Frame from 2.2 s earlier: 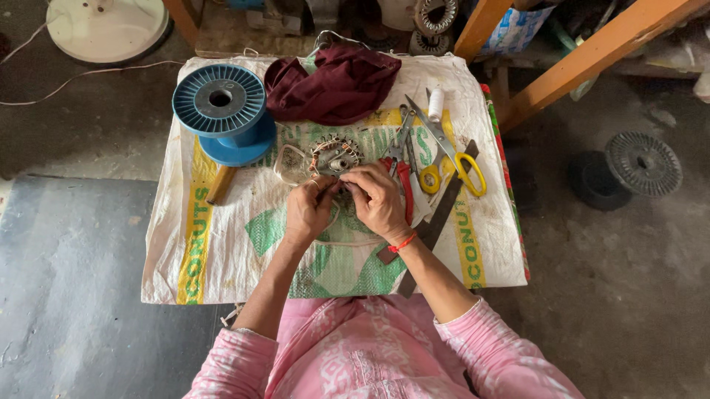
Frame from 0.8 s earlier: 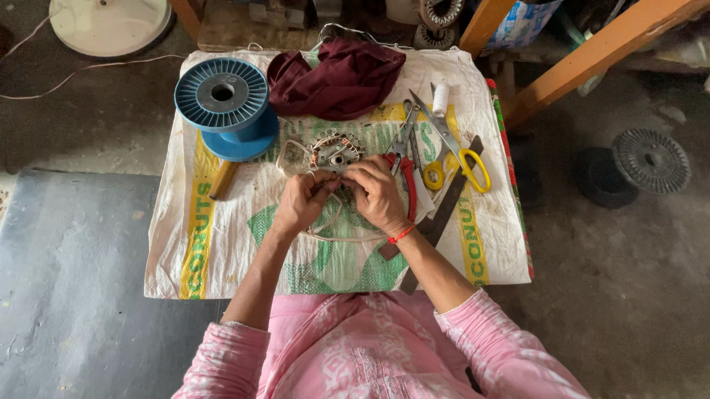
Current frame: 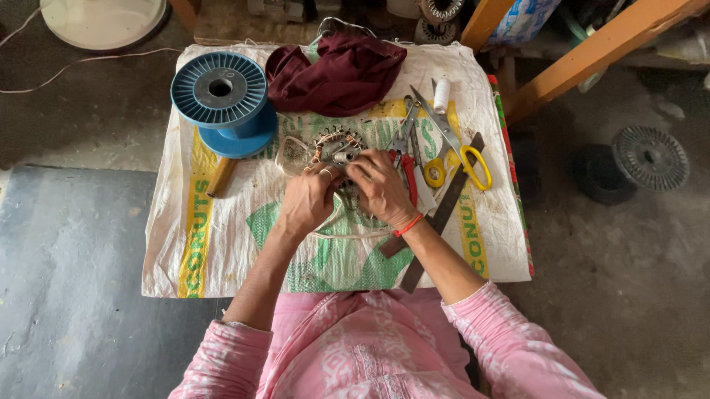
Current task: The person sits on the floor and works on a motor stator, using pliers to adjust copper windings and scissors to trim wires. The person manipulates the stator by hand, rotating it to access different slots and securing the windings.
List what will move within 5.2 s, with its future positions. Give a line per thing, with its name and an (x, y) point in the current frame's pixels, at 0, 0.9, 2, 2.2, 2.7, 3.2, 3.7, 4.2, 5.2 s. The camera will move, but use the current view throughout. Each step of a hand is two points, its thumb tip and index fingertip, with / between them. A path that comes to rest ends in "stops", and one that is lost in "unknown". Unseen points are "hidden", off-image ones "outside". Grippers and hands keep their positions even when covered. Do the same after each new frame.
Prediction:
right hand: (357, 172)/(347, 166) (364, 179)/(354, 171) (358, 183)/(356, 173) (356, 175)/(360, 172) (351, 182)/(354, 176) (358, 182)/(362, 183) (354, 181)/(362, 173) (357, 180)/(357, 175) (361, 179)/(364, 182)

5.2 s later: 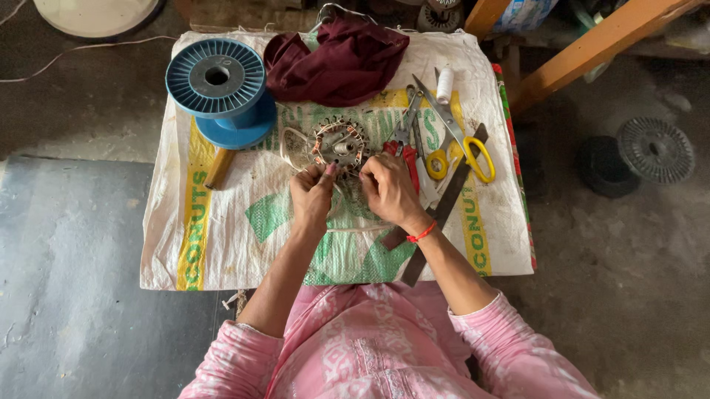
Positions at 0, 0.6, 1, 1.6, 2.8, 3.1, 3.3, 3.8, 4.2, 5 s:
right hand: (362, 174)/(366, 176) (351, 165)/(355, 165) (350, 165)/(356, 165) (350, 162)/(352, 161) (354, 174)/(356, 164) (357, 177)/(346, 167) (355, 174)/(346, 167) (355, 173)/(350, 168) (358, 172)/(352, 166) (356, 171)/(351, 162)

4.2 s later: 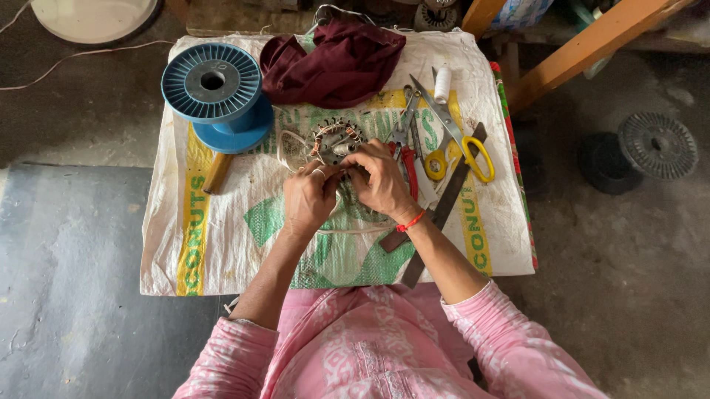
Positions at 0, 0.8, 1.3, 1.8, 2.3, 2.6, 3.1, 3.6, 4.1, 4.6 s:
right hand: (355, 171)/(348, 166) (353, 171)/(347, 162) (355, 172)/(345, 166) (357, 171)/(348, 166) (354, 167)/(348, 166) (355, 167)/(347, 164) (356, 168)/(346, 159) (355, 172)/(358, 155) (351, 172)/(358, 152) (353, 171)/(363, 158)

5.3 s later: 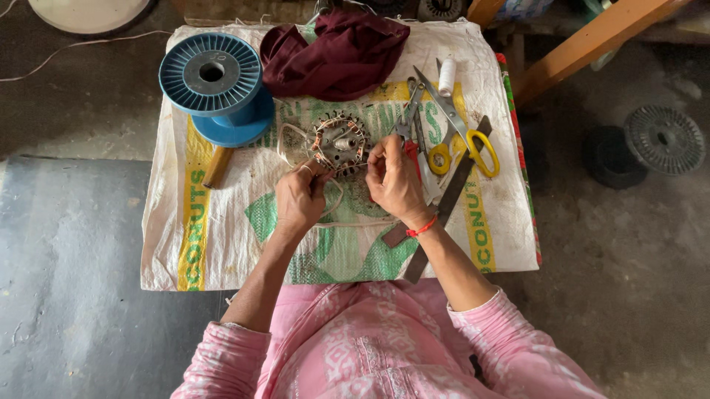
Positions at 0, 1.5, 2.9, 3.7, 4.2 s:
yellow-handled scissors: (456, 125) (448, 127) (441, 223) stops
left hand: (324, 173)/(324, 173) (359, 174)/(329, 181) (339, 178)/(337, 179) stops
right hand: (371, 164)/(378, 153) (441, 162)/(466, 136) (470, 247)/(455, 223) (473, 242)/(461, 232) (469, 229)/(458, 227)

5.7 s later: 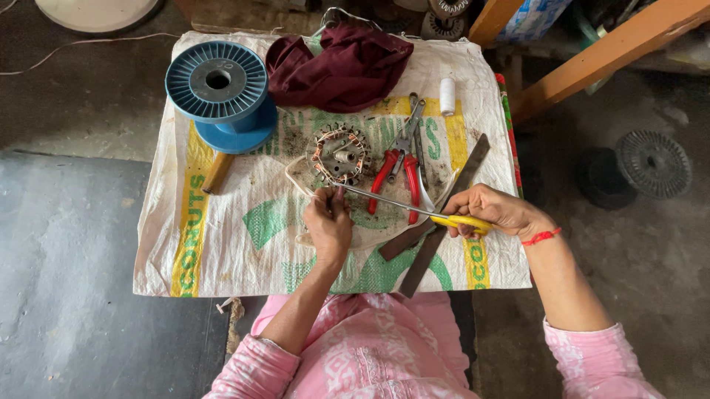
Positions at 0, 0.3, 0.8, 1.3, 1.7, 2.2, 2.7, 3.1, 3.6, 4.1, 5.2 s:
yellow-handled scissors: (427, 214) (422, 200) (421, 180) (421, 177) (420, 177) (421, 178) (420, 178) (418, 177) (417, 178) (418, 179) (393, 120)
left hand: (337, 191)/(345, 198) (338, 192)/(344, 199) (339, 193)/(343, 201) (340, 193)/(343, 199) (340, 193)/(343, 199) (341, 194)/(345, 200) (344, 193)/(345, 198) (345, 194)/(347, 197) (345, 195)/(347, 198) (346, 197)/(347, 199) (290, 158)/(288, 136)
right hand: (472, 213)/(446, 224) (458, 199)/(441, 204) (458, 178)/(446, 186) (456, 174)/(443, 180) (457, 171)/(441, 177) (455, 177)/(441, 181) (454, 175)/(440, 181) (452, 174)/(441, 179) (453, 173)/(439, 177) (453, 178)/(440, 180) (392, 163)/(394, 138)

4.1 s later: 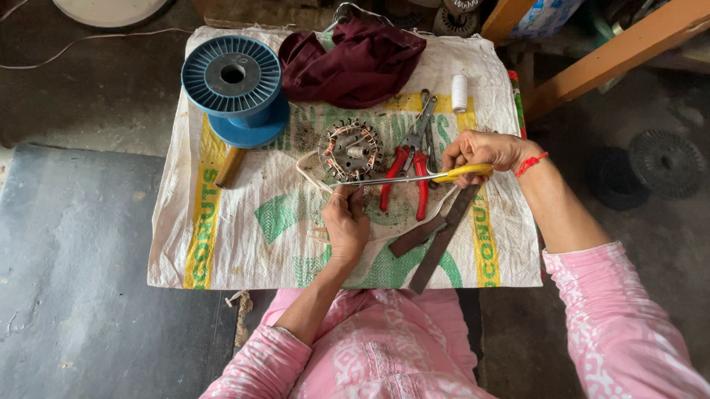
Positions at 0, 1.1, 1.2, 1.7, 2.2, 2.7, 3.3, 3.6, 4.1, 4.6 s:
round motor stator with copper windings: (353, 150) (350, 150) (350, 150) (343, 150) (339, 149) (336, 161) (343, 156) stops
yellow-handled scissors: (428, 177) (406, 117) (441, 142) stops
left hand: (355, 195)/(356, 196) (300, 154)/(298, 132) (302, 161)/(299, 139) (305, 164)/(301, 141) (271, 143)/(328, 127) (291, 135)/(347, 113) (301, 134)/(336, 127) stops
right hand: (463, 177)/(450, 178) (402, 160)/(404, 135) (366, 155)/(359, 130) (345, 145)/(338, 132) (339, 138)/(328, 118) (407, 115)/(410, 95) (358, 179)/(376, 130) (364, 162)/(376, 135) (375, 148)/(377, 132) (360, 151)/(379, 117)

